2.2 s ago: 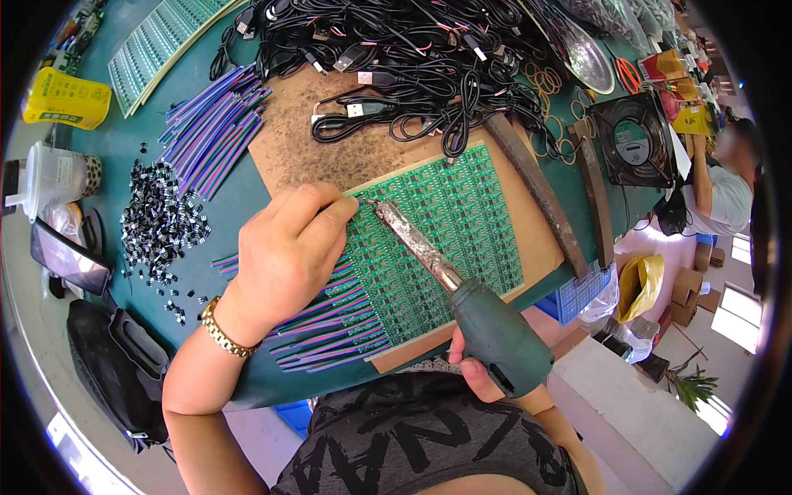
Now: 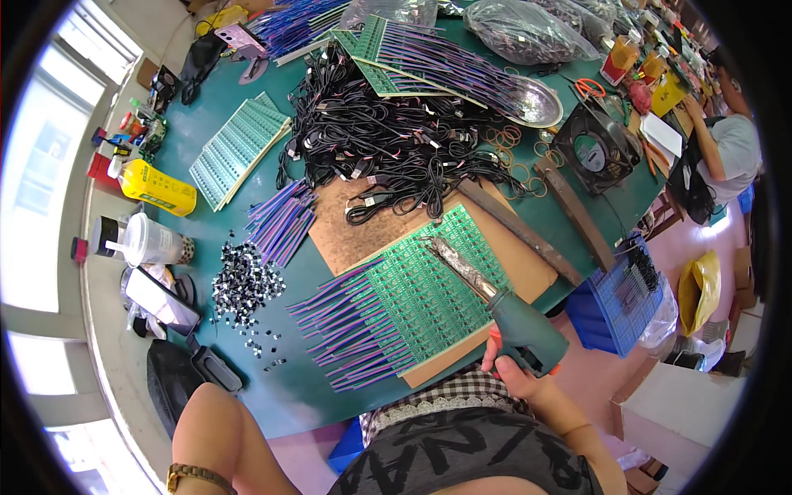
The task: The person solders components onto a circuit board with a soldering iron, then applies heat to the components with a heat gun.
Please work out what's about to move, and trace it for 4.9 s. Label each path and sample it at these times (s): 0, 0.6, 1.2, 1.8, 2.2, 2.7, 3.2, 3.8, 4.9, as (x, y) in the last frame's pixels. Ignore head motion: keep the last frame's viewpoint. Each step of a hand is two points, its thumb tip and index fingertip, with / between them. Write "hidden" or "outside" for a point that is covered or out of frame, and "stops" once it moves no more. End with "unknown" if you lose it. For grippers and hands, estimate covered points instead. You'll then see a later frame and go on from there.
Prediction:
dark green soldering gun: (510, 314) (494, 317) (491, 320) (513, 319) (494, 298) (491, 311) (484, 319) (496, 312) (477, 333)
purple-blue ribbon wire: hidden hidden (293, 221) (315, 215) (373, 266) (377, 267) (378, 275) (378, 268) (373, 267)
right hand: (493, 366)/(489, 326) (485, 370)/(481, 337) (481, 371)/(482, 356) (495, 369)/(492, 341) (490, 355)/(482, 323) (479, 369)/(470, 330) (473, 372)/(465, 337) (484, 368)/(478, 342) (468, 398)/(463, 365)

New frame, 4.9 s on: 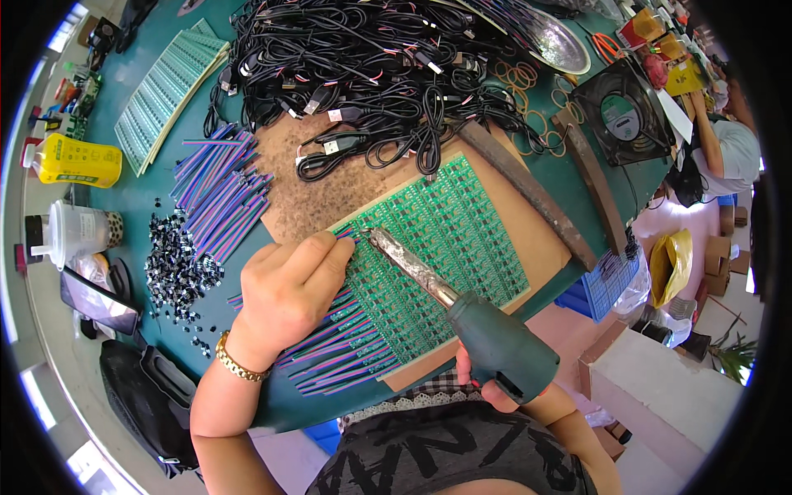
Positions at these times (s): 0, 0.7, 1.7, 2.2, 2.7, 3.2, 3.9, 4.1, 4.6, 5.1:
dark green soldering gun: (474, 317) (482, 315) (475, 320) (482, 322) (465, 323) (510, 290) (530, 303) (515, 303) (481, 315) (476, 323)
purple-blue ribbon wire: hidden hidden hidden hidden hidden hidden (223, 186) (241, 194) (347, 248) (351, 253)
left hand: (335, 265)/(347, 244) (338, 263)/(346, 245) (340, 261)/(346, 244) (335, 262)/(346, 245) (334, 266)/(346, 246) (330, 269)/(343, 246) (211, 200)/(210, 197) (233, 204)/(232, 199) (338, 259)/(341, 252) (340, 261)/(344, 255)
right hand: (462, 395)/(457, 356) (484, 401)/(464, 346) (475, 396)/(461, 353) (484, 402)/(464, 369) (465, 400)/(449, 367) (522, 382)/(482, 319) (525, 380)/(497, 329) (516, 375)/(489, 321) (478, 388)/(468, 344) (485, 374)/(459, 348)

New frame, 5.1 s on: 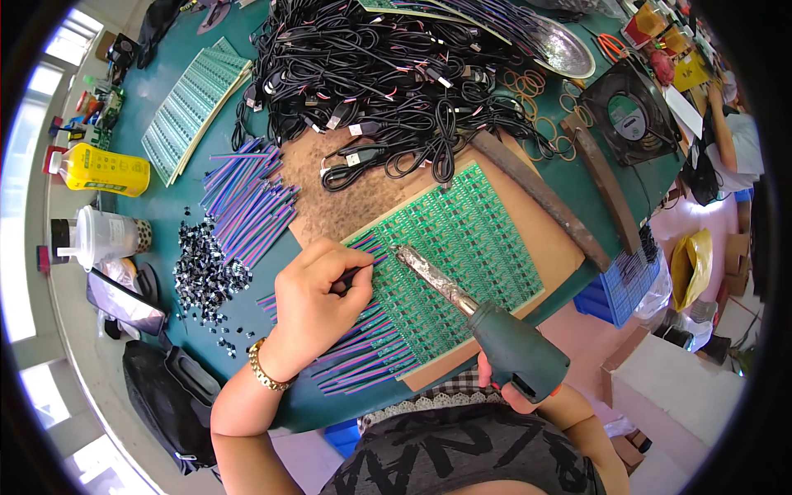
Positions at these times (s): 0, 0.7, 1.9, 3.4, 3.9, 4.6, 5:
dark green soldering gun: (494, 325) (494, 328) (501, 338) (542, 332) (558, 326) (517, 335) (542, 314)
purple-blue ribbon wire: (374, 260) (375, 259) (377, 260) (374, 260) (332, 274) hidden hidden
left hand: (363, 267)/(366, 260) (363, 268)/(367, 262) (363, 268)/(367, 262) (362, 270)/(367, 262) (264, 209)/(264, 200) (242, 157)/(243, 140) (249, 165)/(246, 159)
right hand: (502, 376)/(477, 351) (484, 402)/(474, 365) (486, 405)/(481, 351) (508, 416)/(498, 354) (528, 377)/(529, 336) (501, 388)/(497, 351) (513, 371)/(517, 334)

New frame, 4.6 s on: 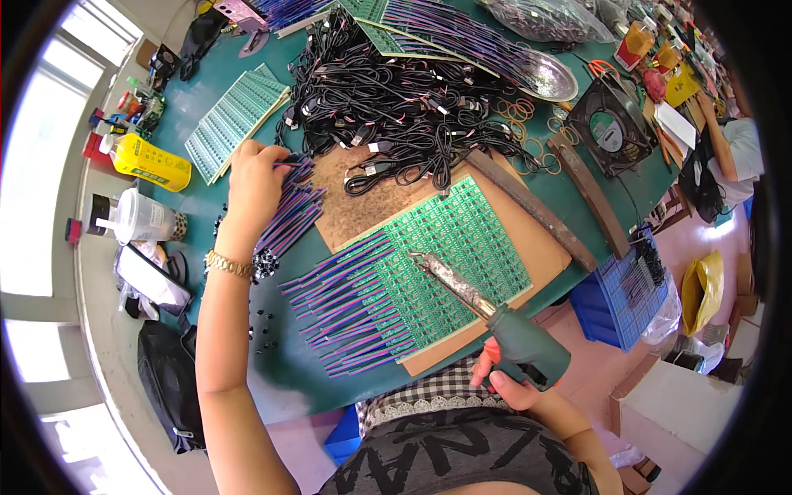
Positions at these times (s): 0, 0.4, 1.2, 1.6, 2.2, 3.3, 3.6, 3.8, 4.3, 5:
dark green soldering gun: (509, 327) (533, 311) (522, 305) (503, 334) (494, 341) (498, 341) (506, 342) (504, 343) (506, 341) (515, 335)
purple-blue ribbon wire: (292, 162) (291, 174) (392, 256) (393, 263) stops
left hand: (278, 166)/(281, 152) (284, 174)/(281, 169) (384, 263)/(379, 257) (383, 268)/(380, 267) stops
right hand: (494, 377)/(489, 341) (507, 365)/(510, 328) (500, 360)/(496, 325) (485, 377)/(483, 365) (481, 385)/(475, 366) (482, 381)/(483, 368) (483, 378)/(487, 370) (485, 379)/(487, 368) (483, 381)/(482, 348) (495, 375)/(488, 349)

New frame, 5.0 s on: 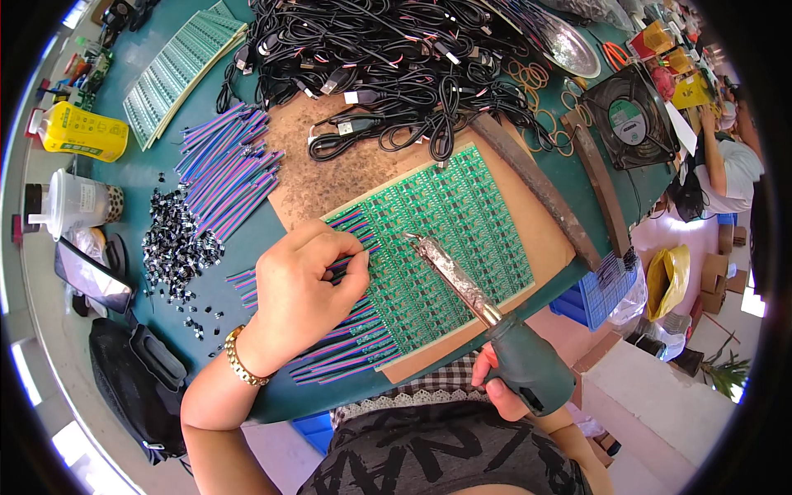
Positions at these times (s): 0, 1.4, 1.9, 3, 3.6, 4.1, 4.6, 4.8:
dark green soldering gun: (511, 338) (521, 331) (518, 326) (477, 342) (480, 346) (489, 349) (486, 348) (499, 349)
purple-blue ribbon wire: hidden (229, 157) (292, 187) (375, 261) stops
left hand: (358, 256)/(354, 253) (217, 169)/(215, 166) (276, 203)/(270, 202) (358, 267)/(358, 267) unknown
right hand: (489, 382)/(480, 351) (491, 381)/(495, 342) (487, 374)/(495, 337) (461, 389)/(457, 370) (462, 394)/(461, 368) (471, 386)/(470, 371) (468, 391)/(472, 380) (473, 389)/(469, 351)

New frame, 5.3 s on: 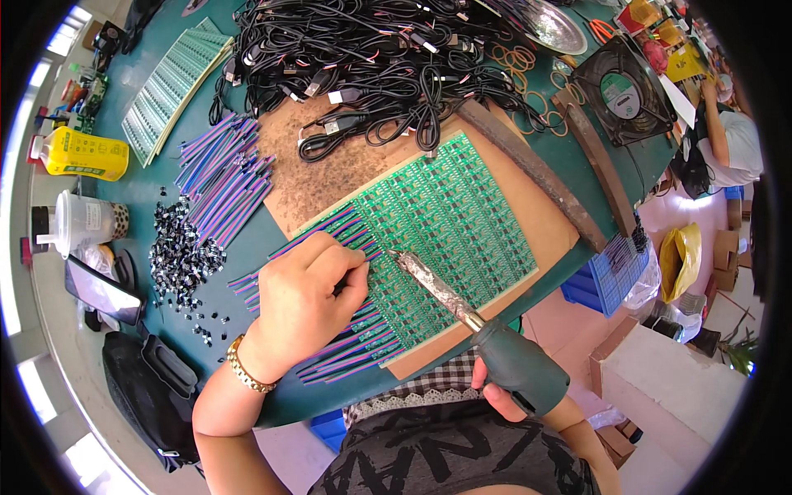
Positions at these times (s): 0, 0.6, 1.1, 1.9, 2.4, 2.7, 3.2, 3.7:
dark green soldering gun: (496, 342) (493, 343) (520, 337) (534, 328) (525, 326) (518, 319) (518, 320) (492, 338)
purple-blue ribbon wire: hidden hidden hidden hidden (235, 172) (228, 165) (380, 264) (381, 262)
left hand: (357, 268)/(357, 266) (361, 269)/(359, 267) (355, 264)/(354, 259) (230, 188)/(225, 184) (226, 180)/(222, 181) (220, 175)/(213, 175) (368, 270)/(359, 273) (366, 271)/(357, 274)
right hand: (475, 387)/(476, 366) (477, 384)/(477, 362) (483, 386)/(479, 350) (501, 374)/(501, 369) (493, 373)/(494, 343) (493, 365)/(494, 335) (492, 365)/(496, 331) (474, 387)/(469, 362)

